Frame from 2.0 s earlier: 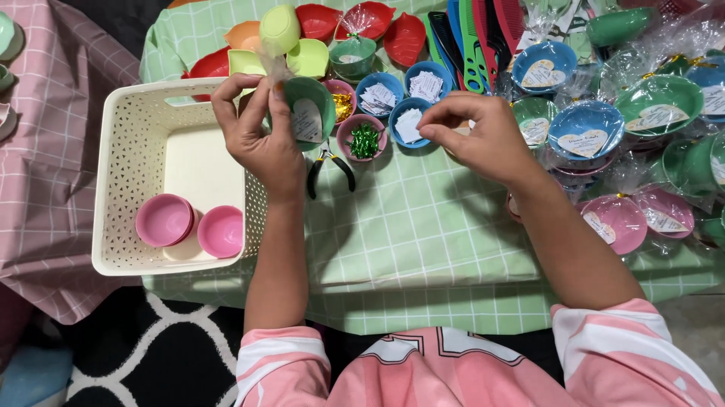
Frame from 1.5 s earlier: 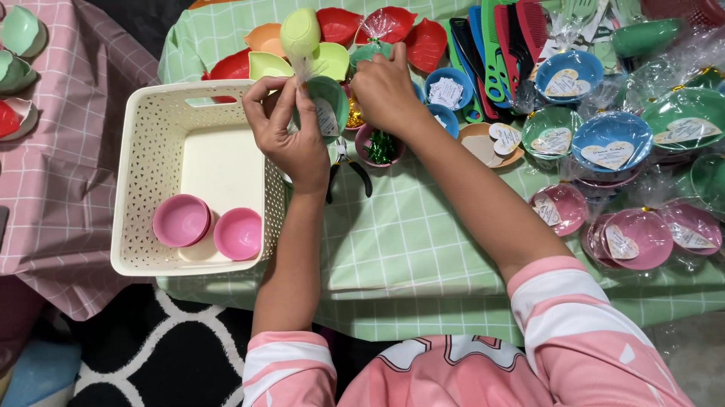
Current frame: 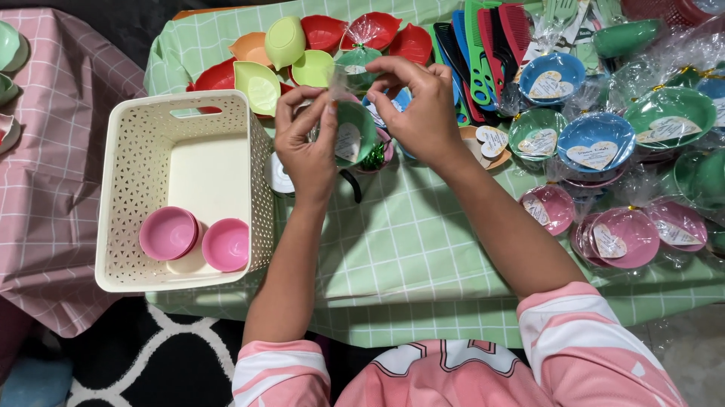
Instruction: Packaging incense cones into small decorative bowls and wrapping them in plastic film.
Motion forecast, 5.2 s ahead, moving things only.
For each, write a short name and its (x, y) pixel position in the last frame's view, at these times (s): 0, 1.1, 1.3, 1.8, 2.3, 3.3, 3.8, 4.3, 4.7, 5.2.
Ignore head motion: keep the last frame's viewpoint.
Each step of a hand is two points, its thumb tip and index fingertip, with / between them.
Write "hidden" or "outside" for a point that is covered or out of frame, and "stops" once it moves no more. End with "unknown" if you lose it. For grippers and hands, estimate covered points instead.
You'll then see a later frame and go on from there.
green bowl wrapped in clear film: (349, 133) (311, 120) (310, 120) (308, 120) stops
left hand: (331, 103)/(331, 89) (287, 97)/(285, 80) (288, 97)/(285, 79) (284, 97)/(282, 82) (284, 96)/(281, 80) (272, 96)/(268, 79) stops
right hand: (369, 94)/(366, 71) (347, 107)/(346, 103) (347, 102)/(348, 105) (346, 125)/(339, 109) (347, 98)/(336, 104) (355, 100)/(326, 98) (353, 97)/(331, 97) (341, 107)/(342, 112) (342, 109)/(344, 111) (337, 96)/(329, 98)

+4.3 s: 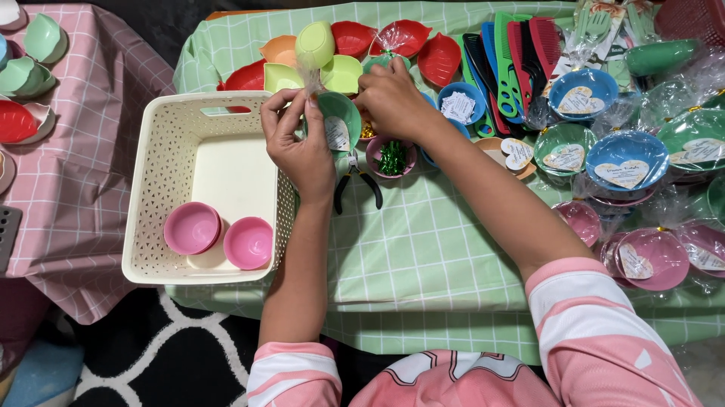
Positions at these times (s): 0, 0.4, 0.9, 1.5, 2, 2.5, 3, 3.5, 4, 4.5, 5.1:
green bowl wrapped in clear film: (335, 122) (335, 122) (336, 124) (421, 154) (482, 157) (474, 170) (469, 176) (462, 180) (462, 170) (467, 176) (470, 176)
gold twist tie: hidden hidden (364, 110) hidden hidden hidden hidden hidden (475, 139) stops
left hand: (309, 99)/(306, 83) (309, 99)/(304, 84) (312, 99)/(306, 84) (422, 124)/(425, 108) (479, 125)/(482, 107) (472, 140)/(476, 125) (478, 149)/(479, 130) (474, 155)/(471, 110) (472, 139)/(468, 129) (465, 144)/(466, 136) (472, 143)/(477, 137)
right hand: (368, 113)/(368, 118) (368, 115)/(370, 116) (366, 102)/(358, 104) (442, 119)/(435, 113) (497, 126)/(492, 117) (484, 144)/(483, 133) (476, 153)/(482, 140) (472, 158)/(473, 144) (477, 147)/(484, 142) (473, 146)/(478, 147) (477, 142)/(482, 140)

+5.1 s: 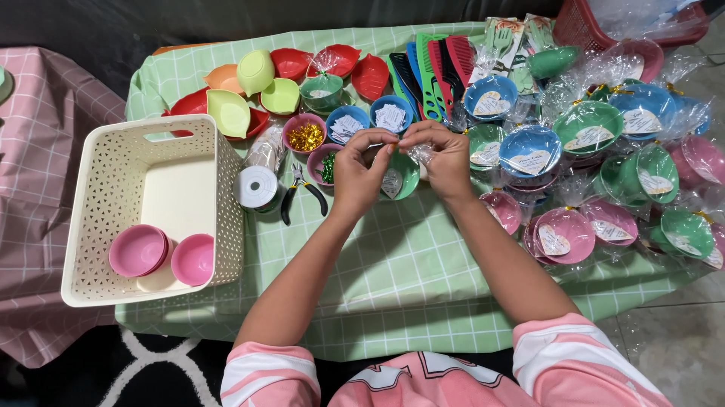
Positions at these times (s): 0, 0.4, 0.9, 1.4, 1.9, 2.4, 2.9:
green bowl wrapped in clear film: (395, 175) (396, 169) (394, 166) (397, 167) (403, 162) stops
gold twist tie: (398, 145) (401, 145) (404, 140) (407, 139) (414, 135) stops
left hand: (392, 146)/(395, 140) (391, 145)/(400, 146) (399, 148)/(404, 151) (399, 156)/(411, 147) (403, 157)/(423, 142) (412, 155)/(420, 145) (407, 153)/(412, 139)
right hand: (399, 145)/(401, 143) (398, 146)/(402, 139) (404, 146)/(408, 135) (409, 146)/(412, 136) (418, 139)/(420, 129) (412, 140)/(418, 130) (410, 140)/(418, 129)

